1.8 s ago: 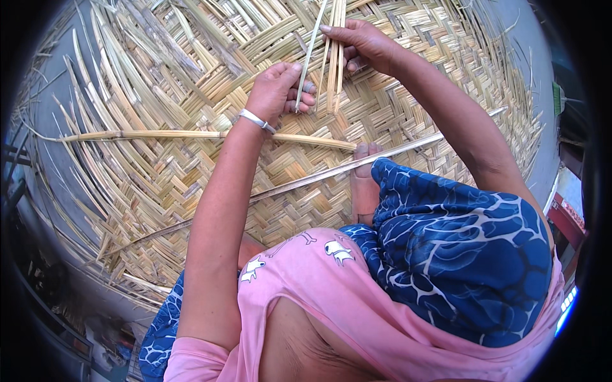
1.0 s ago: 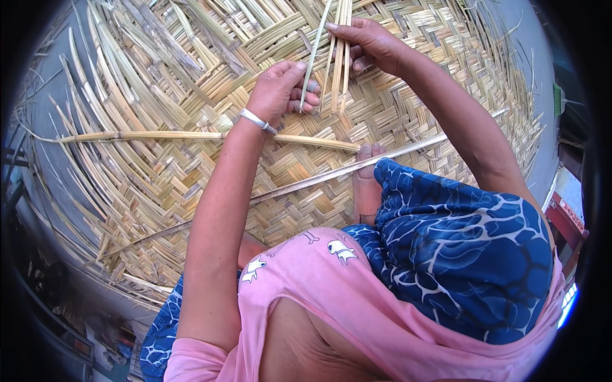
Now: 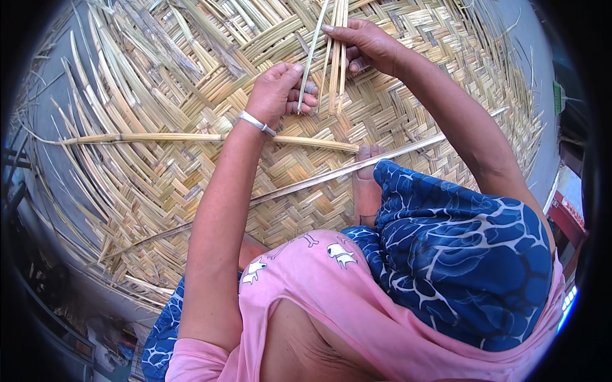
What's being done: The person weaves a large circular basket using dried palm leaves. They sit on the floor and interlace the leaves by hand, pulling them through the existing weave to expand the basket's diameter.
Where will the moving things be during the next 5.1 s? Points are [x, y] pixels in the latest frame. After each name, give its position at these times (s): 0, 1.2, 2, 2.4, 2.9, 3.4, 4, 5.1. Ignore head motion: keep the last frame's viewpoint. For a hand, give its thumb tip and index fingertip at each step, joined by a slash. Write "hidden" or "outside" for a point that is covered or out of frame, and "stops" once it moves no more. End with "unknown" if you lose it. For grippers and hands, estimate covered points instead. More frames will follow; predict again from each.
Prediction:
bunch of split dried palm strips: [339, 25] [341, 25] [338, 21] [360, 7] [389, 6] [378, 5] [360, 11] [350, 22]
left hand: [300, 65]/[304, 74] [302, 65]/[305, 73] [311, 67]/[314, 77] [331, 66]/[333, 74] [334, 74]/[332, 65] [340, 74]/[334, 81] [342, 89]/[341, 97] [336, 77]/[337, 84]
right hand: [327, 30]/[329, 42] [327, 29]/[328, 43] [326, 32]/[327, 42] [345, 26]/[343, 37] [361, 35]/[360, 44] [358, 28]/[355, 31] [341, 34]/[335, 38] [335, 48]/[339, 54]

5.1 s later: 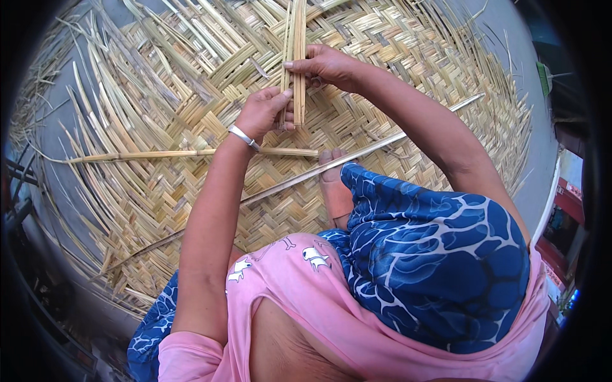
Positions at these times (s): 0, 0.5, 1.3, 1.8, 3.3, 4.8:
bunch of split dried palm strips: [295, 40] [291, 48] [288, 47] [285, 48] [285, 51] [288, 47]
left hand: [290, 92]/[294, 98] [297, 101]/[299, 111] [295, 104]/[296, 109] [298, 113]/[299, 119] [295, 110]/[298, 112] [288, 101]/[292, 108]
right hand: [283, 66]/[291, 71] [282, 77]/[288, 80] [279, 76]/[283, 79] [278, 77]/[283, 80] [277, 75]/[283, 77] [280, 68]/[287, 73]

